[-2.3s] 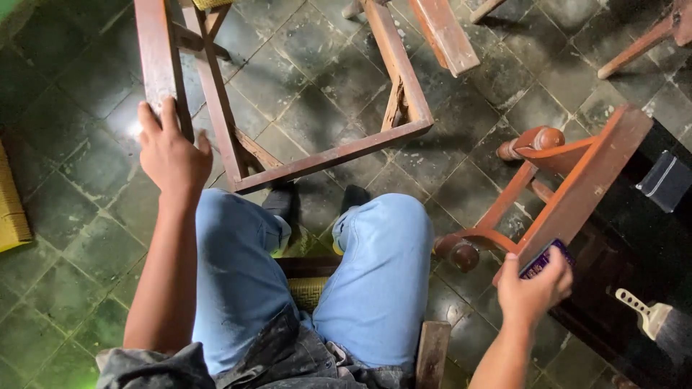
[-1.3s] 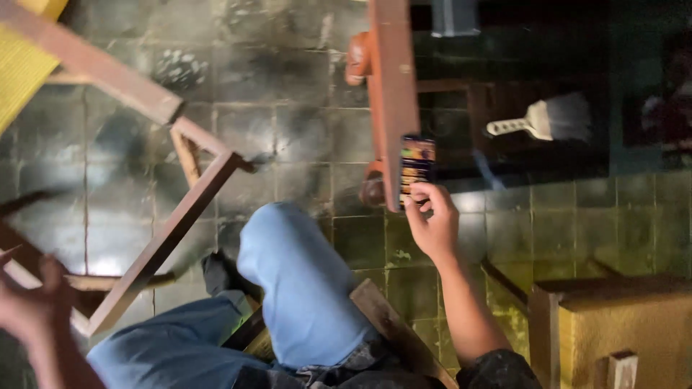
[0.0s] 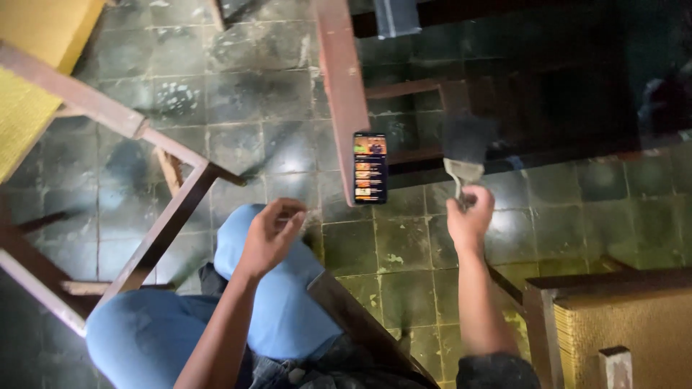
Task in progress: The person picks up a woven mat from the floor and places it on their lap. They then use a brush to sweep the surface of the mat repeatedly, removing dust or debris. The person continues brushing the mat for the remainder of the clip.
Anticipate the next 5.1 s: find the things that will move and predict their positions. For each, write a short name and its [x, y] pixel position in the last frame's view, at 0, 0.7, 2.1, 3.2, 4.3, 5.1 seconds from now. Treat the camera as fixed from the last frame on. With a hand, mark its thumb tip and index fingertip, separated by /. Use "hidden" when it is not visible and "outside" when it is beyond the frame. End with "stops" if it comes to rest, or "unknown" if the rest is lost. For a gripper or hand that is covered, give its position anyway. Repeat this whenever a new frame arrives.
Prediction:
wide paintbrush with black bristles: [464, 168] [168, 343] [193, 277] [183, 133] outside outside
left hand: [302, 215]/[304, 208] [151, 334]/[172, 304] [167, 309]/[167, 300] outside outside outside
right hand: [453, 204]/[463, 193] [231, 343]/[207, 344] [219, 282]/[208, 278] [189, 138]/[192, 126] outside outside

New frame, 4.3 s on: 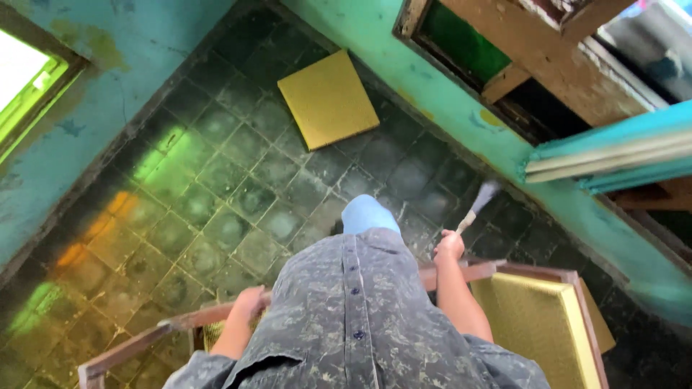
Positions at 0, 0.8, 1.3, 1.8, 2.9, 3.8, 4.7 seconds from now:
wide paintbrush with black bristles: [470, 216] [381, 114] [384, 98] [379, 99] [379, 95] [318, 66] [186, 255]
square yellow woven mat: [328, 99] [328, 99] [328, 99] [334, 109] [328, 107] [240, 107] [100, 235]
left hand: [263, 291]/[264, 301] [300, 142]/[297, 154] [305, 134]/[299, 145] [304, 117]/[302, 130] [295, 121]/[301, 139] [207, 177]/[220, 183] [116, 327]/[140, 319]
right hand: [444, 230]/[444, 232] [383, 126]/[387, 131] [382, 110]/[385, 117] [368, 110]/[377, 115] [371, 109]/[385, 108] [317, 102]/[318, 86] [101, 170]/[103, 171]

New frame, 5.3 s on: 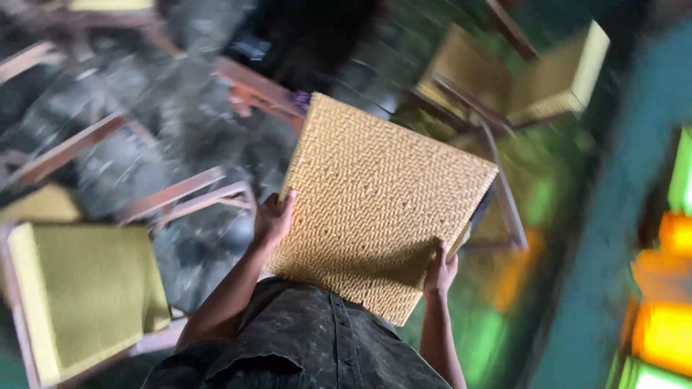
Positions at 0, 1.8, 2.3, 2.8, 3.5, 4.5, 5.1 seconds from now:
wide paintbrush with black bristles: [467, 229] [220, 140] [200, 133] [216, 132] [204, 126] [167, 78] [173, 80]
square yellow woven mat: [378, 205] [213, 233] [209, 228] [228, 228] [228, 223] [219, 218] [213, 218]
right hand: [442, 241]/[443, 249] [236, 159]/[239, 143] [224, 155]/[229, 137] [241, 154]/[255, 144] [229, 153]/[227, 124] [178, 70]/[164, 83] [190, 108]/[183, 119]

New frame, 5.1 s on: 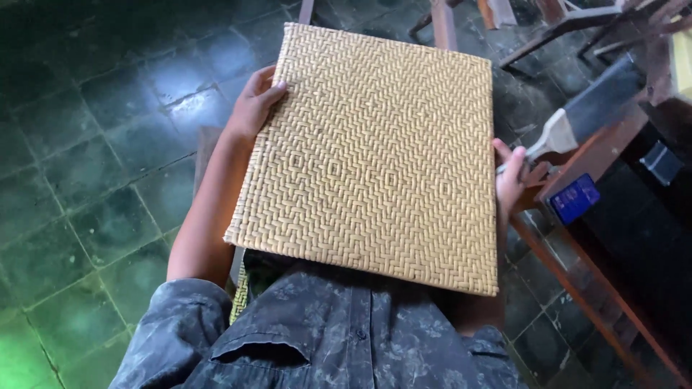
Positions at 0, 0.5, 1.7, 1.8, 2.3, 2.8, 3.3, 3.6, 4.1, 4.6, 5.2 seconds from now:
wide paintbrush with black bristles: [560, 132] [546, 63] [420, 41] [381, 49] [392, 56] [358, 85] [495, 17] [472, 49] [481, 81] [446, 64] [467, 65]
square yellow woven mat: [373, 155] [369, 161] [356, 164] [357, 163] [358, 161] [368, 164] [366, 171] [368, 156] [372, 141] [368, 145] [367, 148]
left hand: [285, 84]/[283, 70] [264, 109]/[274, 106] [265, 130]/[262, 123] [264, 129]/[262, 125] [261, 134]/[259, 124] [287, 70]/[282, 75] [310, 42]/[288, 38] [311, 34]/[287, 29] [313, 44]/[286, 20] [384, 91]/[380, 57] [388, 80]/[384, 43]
right hand: [522, 148]/[497, 144] [516, 139]/[536, 144] [470, 65]/[474, 69] [444, 71]/[449, 70] [431, 68]/[422, 69] [410, 59]/[408, 60] [532, 28]/[531, 22] [486, 78]/[511, 82] [505, 91]/[504, 86] [477, 90]/[474, 87] [475, 99]/[469, 94]

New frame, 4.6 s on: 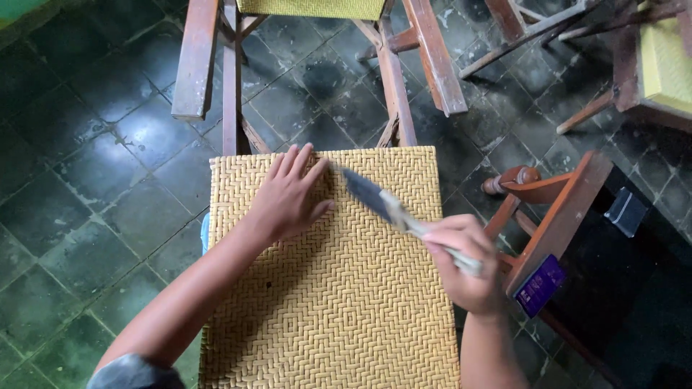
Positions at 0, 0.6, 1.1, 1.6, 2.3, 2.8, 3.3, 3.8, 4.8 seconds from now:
wide paintbrush with black bristles: [393, 209] [417, 185] [437, 189] [376, 271] [368, 267] [388, 213] [382, 229] [364, 282] [483, 206]
left hand: [336, 206]/[326, 162] [338, 192]/[327, 147] [354, 165]/[355, 138] [428, 214]/[443, 189] [390, 146]/[389, 144] [364, 134]/[336, 157] [380, 131]/[387, 121] [422, 194]/[428, 163] [417, 217]/[428, 177]
right hand: [428, 239]/[424, 240] [429, 224]/[422, 220] [447, 238]/[441, 227] [419, 312]/[409, 308] [406, 299]/[399, 298] [412, 252]/[399, 250] [410, 268]/[383, 264] [415, 322]/[408, 317] [502, 251]/[498, 245]

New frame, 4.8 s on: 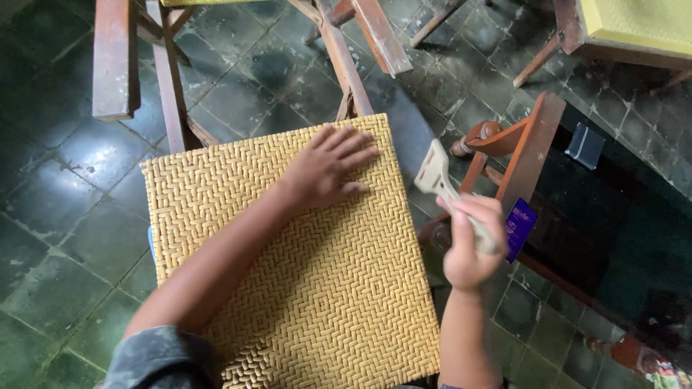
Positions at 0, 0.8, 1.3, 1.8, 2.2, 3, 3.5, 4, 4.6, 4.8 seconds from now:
wide paintbrush with black bristles: [432, 168] [429, 168] [301, 263] [346, 177] [391, 143] [319, 106] [229, 168] [95, 241] [399, 97] [382, 98]
square yellow woven mat: [292, 251] [292, 250] [289, 255] [288, 257] [291, 262] [284, 268] [287, 270] [295, 266] [284, 271] [290, 270]
left hand: [373, 191]/[380, 149] [368, 189]/[373, 152] [302, 154]/[306, 119] [248, 128]/[240, 120] [294, 125]/[296, 100] [140, 198]/[138, 181] [147, 224]/[164, 197] [139, 244]/[153, 222] [252, 215]/[235, 170] [281, 194]/[275, 149]
right hand: [458, 209]/[453, 204] [454, 210]/[450, 204] [363, 284]/[355, 284] [372, 222]/[361, 219] [419, 177]/[406, 174] [324, 146]/[321, 138] [254, 151]/[244, 152] [153, 257]/[130, 264] [431, 93]/[426, 87] [420, 98]/[411, 91]

